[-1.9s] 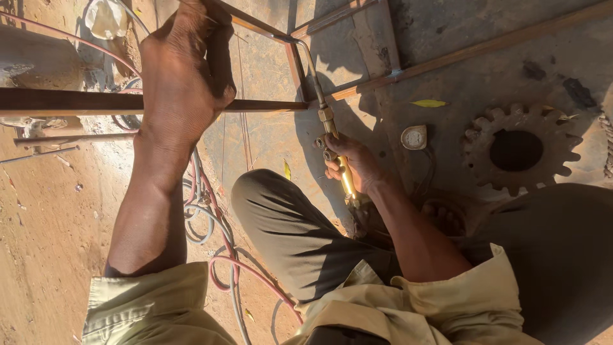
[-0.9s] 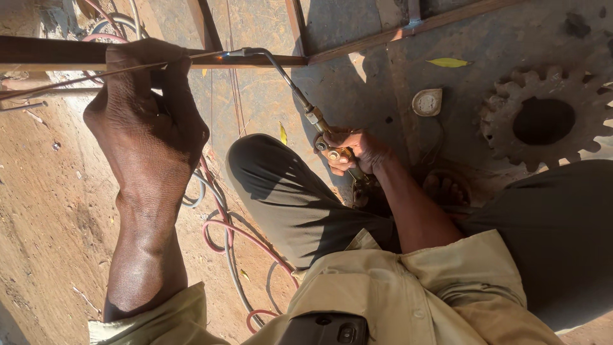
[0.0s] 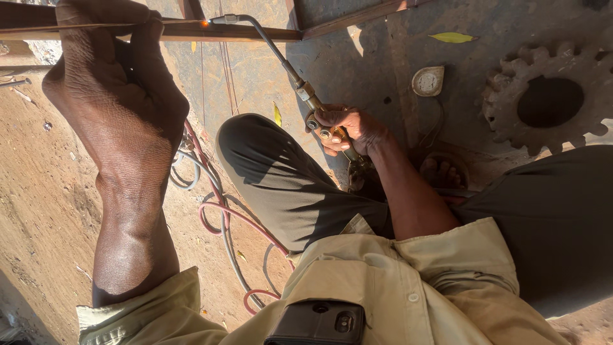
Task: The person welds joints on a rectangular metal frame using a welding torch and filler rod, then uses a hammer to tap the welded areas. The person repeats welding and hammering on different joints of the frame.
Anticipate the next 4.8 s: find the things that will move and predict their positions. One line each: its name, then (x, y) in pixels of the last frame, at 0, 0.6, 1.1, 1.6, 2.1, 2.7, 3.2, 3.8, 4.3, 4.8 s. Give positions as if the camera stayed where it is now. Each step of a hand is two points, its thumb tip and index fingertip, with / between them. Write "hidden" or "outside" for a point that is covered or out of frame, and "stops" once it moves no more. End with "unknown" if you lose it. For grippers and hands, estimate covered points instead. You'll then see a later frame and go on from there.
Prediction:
brass welding torch: (310, 99) (307, 93) (305, 84) (304, 82) (303, 84) (303, 88) (303, 91) (303, 94) stops
thin filler rod: (96, 26) (91, 5) outside outside outside (63, 7) (68, 20) (70, 29) (73, 32) (75, 36)
left hand: (137, 36)/(135, 20) (130, 27)/(130, 21) (119, 1)/outside (123, 4)/outside (122, 4)/outside outside/(120, 3) (133, 15)/(123, 15) (135, 18)/(126, 21) (138, 21)/(130, 31) (139, 28)/(131, 32)
right hand: (320, 113)/(312, 131) (316, 107)/(314, 124) (316, 99)/(310, 117) (315, 97)/(310, 117) (316, 100)/(311, 118) (315, 104)/(311, 122) (315, 109)/(312, 125) (316, 113)/(310, 128) stops

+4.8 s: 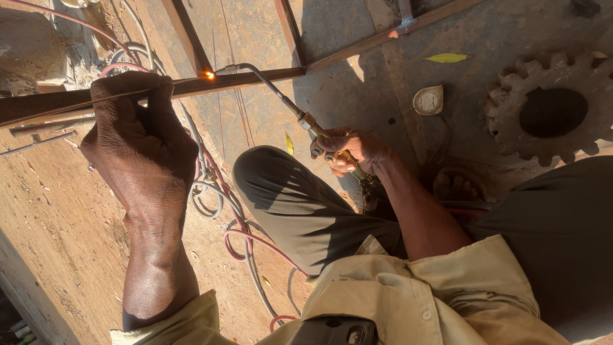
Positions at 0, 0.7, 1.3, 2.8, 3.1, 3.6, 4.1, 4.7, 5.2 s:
brass welding torch: (308, 123) (310, 127) (310, 128) outside outside outside outside outside outside
thin filler rod: (107, 98) (110, 102) (109, 103) (307, 150) (389, 94) (413, 141) (392, 109) (373, 89) (375, 82)
left hand: (158, 84)/(151, 88) (161, 91)/(154, 95) (160, 91)/(156, 98) (323, 121)/(316, 115) (376, 121)/(374, 105) (376, 150)/(378, 146) (352, 126)/(351, 126) (337, 124)/(337, 120) (356, 115)/(351, 114)
right hand: (322, 140)/(319, 155) (321, 143)/(319, 157) (323, 143)/(322, 158) (426, 42)/(433, 23) outside outside outside outside outside

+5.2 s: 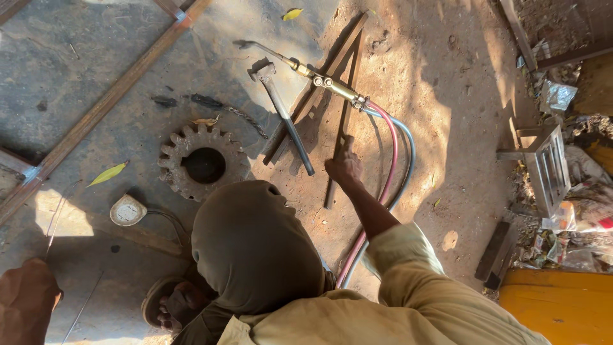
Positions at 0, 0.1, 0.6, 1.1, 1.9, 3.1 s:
thin filler rod: (54, 230) (56, 219) (71, 218) hidden hidden hidden
loose rusty square tube: (345, 120) (351, 133) (383, 171) hidden hidden hidden
left hand: (61, 273)/(55, 275) (66, 268)/(61, 272) (63, 270)/(60, 269) (15, 238)/outside outside unknown
right hand: (331, 160)/(346, 133) (352, 178)/(356, 145) (409, 218)/(397, 205) (314, 59)/(302, 35) outside unknown

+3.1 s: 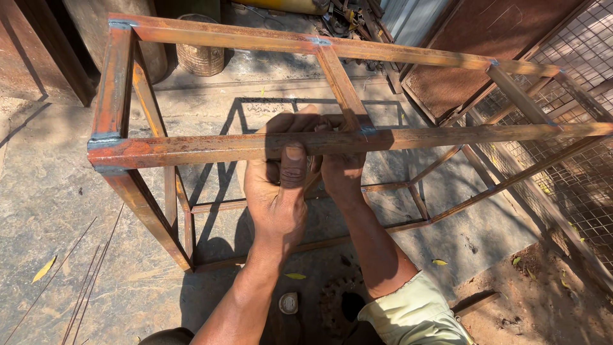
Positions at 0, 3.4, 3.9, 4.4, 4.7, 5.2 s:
loose rusty square tube: (314, 177) hidden hidden (308, 168) (330, 126) (337, 128)
metal-handled hammer: hidden (313, 281) (284, 275) (294, 282) (357, 266) (378, 171)
left hand: (301, 151)/(294, 116) (321, 176)/(318, 177) unknown
right hand: (321, 136)/(321, 130) (327, 300)/(329, 287) (276, 281)/(281, 272) (299, 295)/(300, 277) (367, 283)/(368, 274) (371, 182)/(378, 177)

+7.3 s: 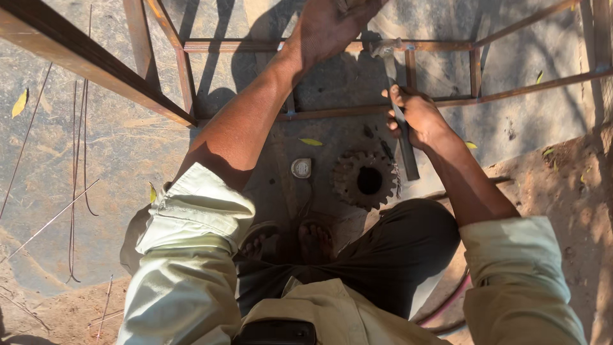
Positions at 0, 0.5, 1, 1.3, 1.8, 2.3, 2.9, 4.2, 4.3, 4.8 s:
thin filler rod: hidden hidden hidden hidden (217, 163) (217, 163) (217, 163) (291, 142) (291, 144) (288, 177)
loose rusty square tube: (352, 5) (332, 26) (306, 52) (287, 70) (287, 70) (287, 70) (287, 70) (326, 28) (320, 33) (312, 67)
metal-handled hammer: (397, 105) (311, 131) (326, 120) (333, 105) (324, 125) stops
right hand: (393, 89)/(384, 98) (312, 115)/(313, 106) (313, 111)/(325, 100) (313, 126)/(320, 119) (252, 155)/(251, 151) (239, 203)/(233, 191) (237, 164)/(230, 149) (290, 140)/(289, 123) (291, 142)/(291, 125) (288, 131)/(287, 121)

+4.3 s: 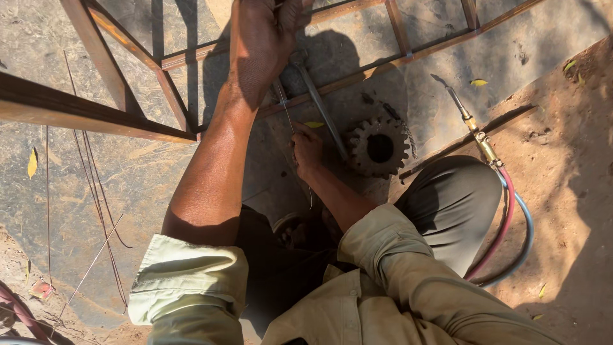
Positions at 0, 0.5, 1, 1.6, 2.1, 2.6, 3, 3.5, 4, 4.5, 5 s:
thin filler rod: (292, 132) (298, 166) (302, 157) outside outside outside outside outside (373, 114) (386, 95) (368, 82)
loose rusty square tube: (285, 10) (287, 48) (290, 39) outside outside outside outside outside outside outside outside
left hand: outside/(298, 8) (284, 9)/(284, 24) (289, 7)/(286, 19) outside outside unknown
right hand: (291, 131)/(286, 114) (285, 120)/(282, 110) (291, 122)/(286, 109) (589, 32)/outside outside unknown

